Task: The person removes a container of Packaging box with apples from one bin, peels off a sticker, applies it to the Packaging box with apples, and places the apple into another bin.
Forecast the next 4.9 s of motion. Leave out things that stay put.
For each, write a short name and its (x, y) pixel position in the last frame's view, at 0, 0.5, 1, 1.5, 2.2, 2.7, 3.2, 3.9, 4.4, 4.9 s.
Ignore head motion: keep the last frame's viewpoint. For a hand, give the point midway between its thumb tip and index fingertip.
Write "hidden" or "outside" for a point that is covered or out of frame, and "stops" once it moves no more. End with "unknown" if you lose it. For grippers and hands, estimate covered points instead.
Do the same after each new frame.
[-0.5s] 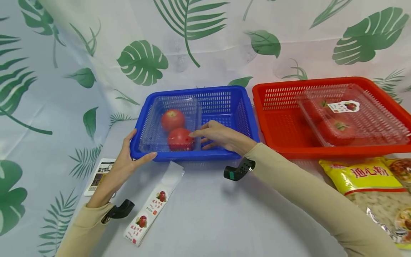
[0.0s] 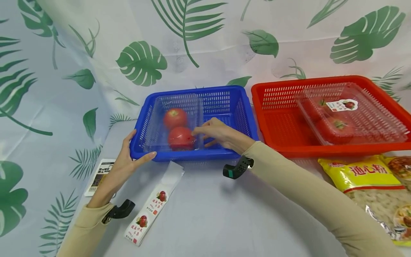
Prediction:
clear plastic box of two apples: (175, 122) (185, 122) (180, 120) (174, 120) (174, 117) (196, 123) (227, 191) (240, 216) (242, 225) (236, 212)
right hand: (202, 136) (210, 134) (208, 123) (198, 118) (202, 111) (233, 113) (271, 161) (278, 184) (272, 190) (281, 172)

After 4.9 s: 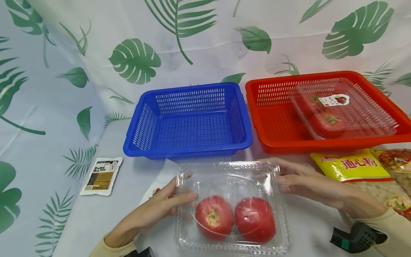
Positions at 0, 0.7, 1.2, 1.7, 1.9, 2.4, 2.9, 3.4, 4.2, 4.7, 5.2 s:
clear plastic box of two apples: (231, 207) (232, 192) (230, 187) (232, 188) (227, 190) stops
white sticker backing strip: (159, 184) (159, 184) (159, 184) (159, 184) (159, 184) (152, 204) (152, 203) (148, 207) (170, 185) (201, 176) (209, 181)
apple label sticker: (155, 193) (155, 193) (155, 193) (155, 193) (155, 193) (155, 193) (157, 198) (158, 197) (197, 158) (218, 156) (221, 163)
left hand: (200, 180) (203, 173) (200, 170) (190, 172) (174, 176) (156, 197) (157, 196) (161, 198) (201, 167) (224, 167) (224, 167)
right hand: (275, 167) (275, 164) (270, 159) (268, 162) (268, 162) (268, 162) (268, 159) (272, 161) (224, 188) (227, 173) (227, 170)

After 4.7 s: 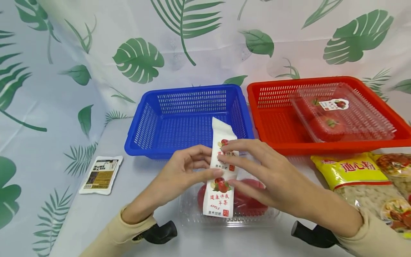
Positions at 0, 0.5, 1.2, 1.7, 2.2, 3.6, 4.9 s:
white sticker backing strip: (221, 168) (221, 176) (219, 174) (203, 165) (143, 178) (151, 198) hidden
apple label sticker: (225, 155) (228, 162) (224, 160) (224, 159) (238, 160) (234, 181) (219, 162)
left hand: (228, 166) (228, 167) (226, 169) (206, 173) (153, 187) (154, 201) (222, 166)
right hand: (231, 172) (231, 169) (231, 166) (239, 163) (247, 164) (245, 175) (227, 172)

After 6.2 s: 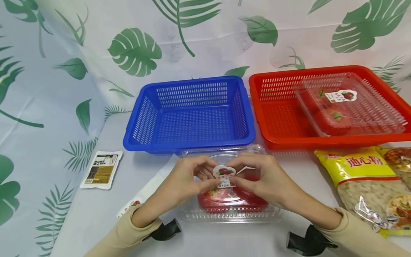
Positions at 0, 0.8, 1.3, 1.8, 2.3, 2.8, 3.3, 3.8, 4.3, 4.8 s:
left hand: (227, 176) (226, 179) (226, 178) (227, 169) (226, 166) (225, 164) (220, 167) (226, 175) (224, 183) (223, 194)
right hand: (233, 176) (232, 178) (233, 175) (229, 169) (230, 165) (229, 158) (239, 168) (238, 173) (239, 181) (241, 193)

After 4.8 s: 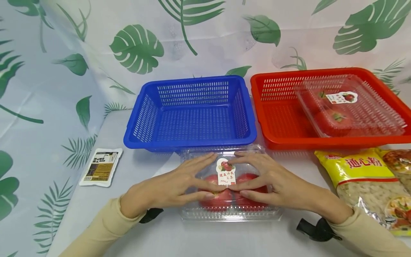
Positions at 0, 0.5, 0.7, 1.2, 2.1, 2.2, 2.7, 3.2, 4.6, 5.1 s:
clear plastic box of two apples: (230, 184) (230, 184) (230, 184) (231, 183) (237, 207) (238, 208) (228, 219) (236, 169) (310, 89) hidden
apple label sticker: (226, 172) (226, 172) (226, 172) (227, 172) (233, 202) (233, 206) (222, 224) (232, 157) (314, 76) hidden
left hand: (224, 193) (218, 188) (196, 172) (197, 179) (202, 189) (203, 189) (203, 175) (194, 154) (284, 130) (275, 128)
right hand: (242, 192) (258, 181) (281, 165) (280, 167) (270, 171) (271, 175) (258, 196) (283, 160) (349, 78) unknown

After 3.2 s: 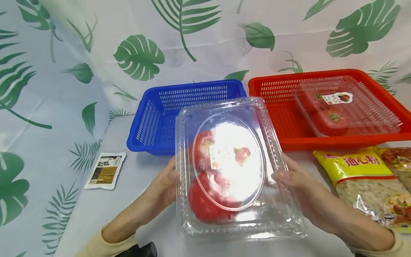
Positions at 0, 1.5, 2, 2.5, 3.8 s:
clear plastic box of two apples: (234, 168) (304, 90) hidden hidden (299, 106)
apple label sticker: (230, 156) (308, 78) hidden hidden (294, 96)
left hand: (193, 154) (280, 130) (273, 129) stops
right hand: (280, 159) (342, 78) unknown

